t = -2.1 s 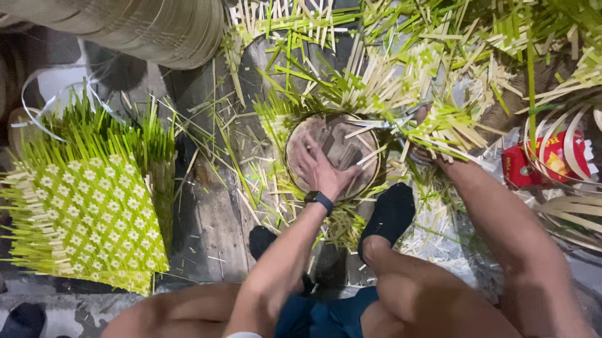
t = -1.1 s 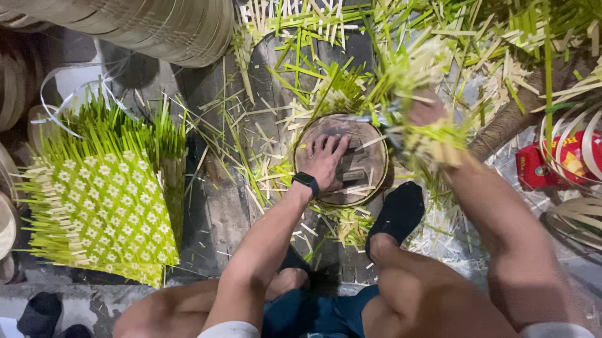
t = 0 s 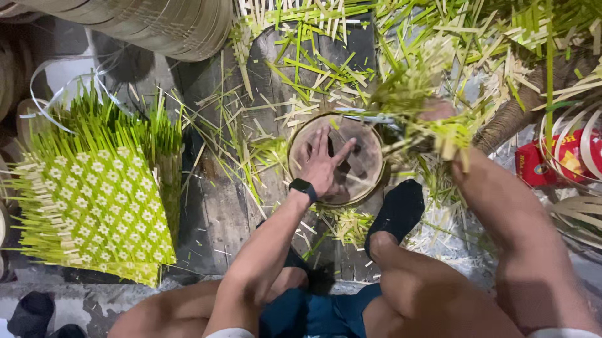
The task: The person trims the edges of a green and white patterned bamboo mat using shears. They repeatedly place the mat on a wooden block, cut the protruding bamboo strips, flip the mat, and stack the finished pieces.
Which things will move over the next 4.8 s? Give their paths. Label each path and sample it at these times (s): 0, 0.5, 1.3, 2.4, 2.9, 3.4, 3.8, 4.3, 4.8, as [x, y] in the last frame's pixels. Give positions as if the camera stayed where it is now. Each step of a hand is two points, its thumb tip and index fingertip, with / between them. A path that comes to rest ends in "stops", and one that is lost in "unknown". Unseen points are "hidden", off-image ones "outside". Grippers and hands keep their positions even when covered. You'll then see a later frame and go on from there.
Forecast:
metal shears: [388, 121] [395, 125] [386, 126] [473, 116] [497, 78] [440, 105] stops
round wooden block: [337, 160] [333, 159] [335, 161] [342, 162] [342, 167] [340, 168] [343, 167] [343, 159] [348, 130]
round green woven tray: [339, 113] [335, 114] [336, 114] [384, 162] [383, 171] [381, 177] [385, 172] [389, 163] [353, 83]
left hand: [338, 171]/[349, 130] [359, 174]/[338, 128] [347, 188]/[361, 144] [348, 130]/[336, 102] [357, 134]/[337, 115] [366, 138]/[356, 119] [345, 124]/[335, 113] [310, 135]/[301, 136] [327, 172]/[322, 177]
right hand: [416, 110]/[422, 118] [412, 114]/[418, 121] [386, 112]/[393, 119] [459, 139]/[469, 145] [481, 97]/[493, 101] [375, 166]/[383, 167] [397, 170]/[392, 161] [390, 151]/[393, 151] [389, 147]/[394, 150]

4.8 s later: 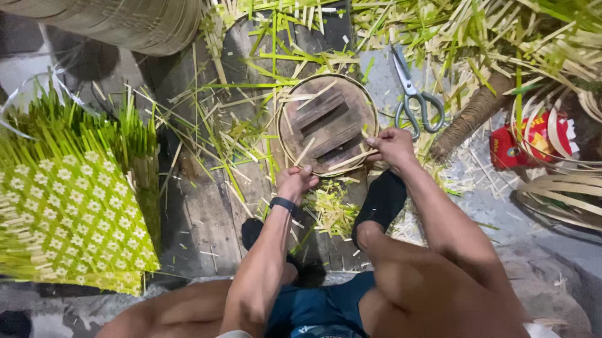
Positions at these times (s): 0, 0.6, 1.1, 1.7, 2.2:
round wooden block: [327, 125] [325, 119] [335, 100] [347, 107] [349, 147]
round green woven tray: [329, 77] [325, 70] [318, 90] [242, 92] [305, 115]
left hand: [309, 168]/[305, 174] [310, 162]/[308, 167] [307, 126]/[291, 112] [165, 79]/[180, 99] [280, 85]/[265, 71]
right hand: [369, 139]/[374, 142] [365, 139]/[369, 143] [318, 136]/[343, 75] [375, 118]/[368, 101] [377, 134]/[371, 126]

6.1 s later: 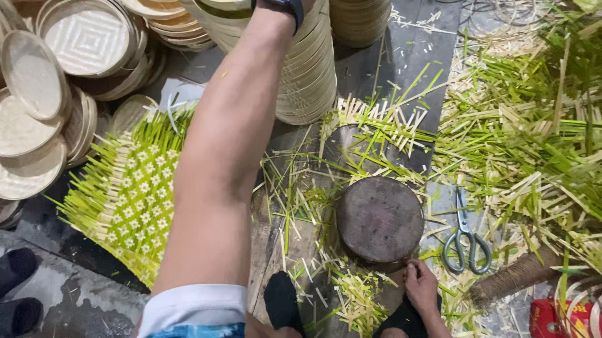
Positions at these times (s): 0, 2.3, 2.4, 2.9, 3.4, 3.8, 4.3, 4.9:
round wooden block: [380, 219] [363, 223] [363, 223] [372, 215] hidden hidden hidden hidden
green patterned bamboo mat: [136, 197] [136, 197] [136, 197] [165, 187] [356, 208] [374, 215] [369, 232] [368, 229]
right hand: [409, 264]/[408, 262] [358, 202]/[357, 194] [359, 217]/[364, 206] [375, 249]/[373, 257] [432, 236]/[423, 239] [419, 247]/[419, 249] [417, 262]/[415, 267] [418, 259]/[414, 266]

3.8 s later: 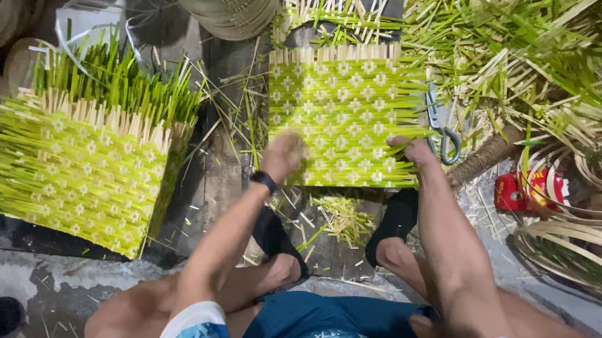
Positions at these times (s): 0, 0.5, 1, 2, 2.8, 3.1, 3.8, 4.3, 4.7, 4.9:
green patterned bamboo mat: [340, 120] [339, 137] [338, 134] [339, 128] [347, 121] [341, 119] [339, 125] stops
bamboo hoop: hidden hidden hidden hidden hidden hidden [526, 155] [392, 131] [368, 179] [375, 213]
left hand: [300, 152]/[296, 134] [269, 43]/[211, 43] [258, 18]/[204, 18] [290, 143]/[285, 137] [326, 178]/[344, 143] [325, 180]/[340, 142] [362, 114]/[350, 94] [319, 106]/[324, 123] [343, 121]/[347, 135] [338, 108]/[356, 160]
right hand: [390, 142]/[391, 145] [389, 157]/[389, 163] [390, 153]/[387, 162] [383, 154]/[383, 157] [431, 151]/[428, 153] [530, 193]/[539, 190] outside [473, 89]/[457, 109] [361, 156]/[367, 133] [344, 166]/[350, 155]

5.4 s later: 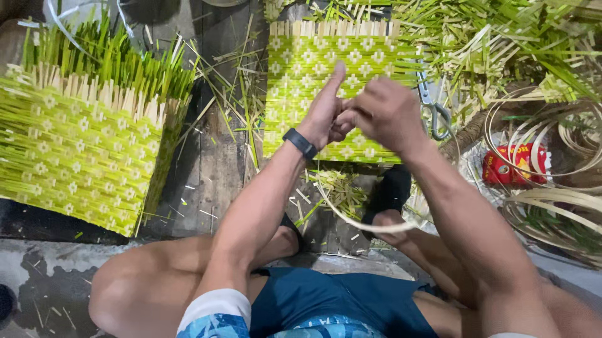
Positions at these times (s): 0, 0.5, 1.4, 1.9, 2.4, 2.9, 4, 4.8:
green patterned bamboo mat: [334, 92] [334, 92] [334, 92] [334, 92] [334, 92] [326, 91] [335, 98] [327, 111]
bamboo hoop: [386, 164] [358, 105] [326, 101] [324, 101] [325, 106] [326, 114] [331, 117] [325, 122]
left hand: [337, 67]/[346, 109] [300, 53]/[306, 73] [280, 99]/[273, 97] [279, 98]/[273, 97] [279, 103]/[273, 100] [295, 80]/[288, 63] [336, 57]/[330, 63] [334, 59]/[327, 66]
right hand: [344, 113]/[360, 105] [434, 70]/[415, 82] [373, 105]/[377, 96] [372, 102]/[375, 98] [370, 109]/[374, 105] [330, 143]/[341, 99] [353, 60]/[353, 52] [358, 75]/[359, 84]

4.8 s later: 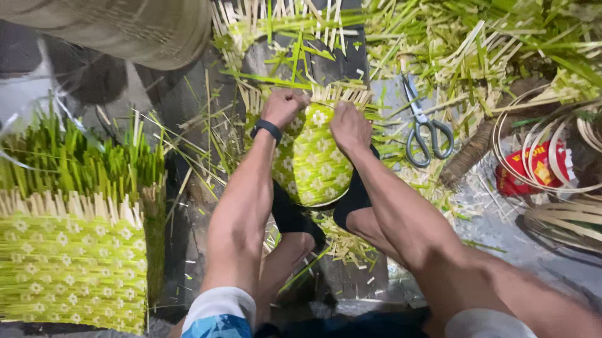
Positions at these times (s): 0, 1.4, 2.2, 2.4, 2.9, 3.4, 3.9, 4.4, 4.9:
metal shears: [422, 120] [422, 120] [422, 120] [422, 120] [422, 120] [422, 120] [448, 180] [426, 192] [415, 154]
round wooden block: hidden hidden hidden hidden [324, 143] [329, 156] [336, 145] [347, 147] [359, 149]
green patterned bamboo mat: [315, 150] [309, 159] [321, 134] [318, 143] [376, 135] [378, 143] [393, 138] [404, 144] [400, 187]
bamboo hoop: [318, 155] [312, 163] [321, 135] [318, 145] [322, 131] [328, 115] [341, 100] [353, 101] [366, 104]
left hand: [309, 98]/[304, 104] [253, 140]/[267, 155] [252, 143]/[259, 149] [261, 143]/[262, 141] [253, 146]/[263, 142] [363, 167]/[309, 131] [370, 160]/[327, 116] [378, 164]/[339, 117] [380, 178]/[365, 119]
right hand: [341, 106]/[346, 112] [266, 120]/[283, 118] [436, 175]/[442, 158] [373, 149]/[376, 145] [429, 115]/[403, 121] [415, 156]/[435, 136] [441, 191]/[454, 190] [413, 182]/[413, 177] [426, 165]/[427, 156]

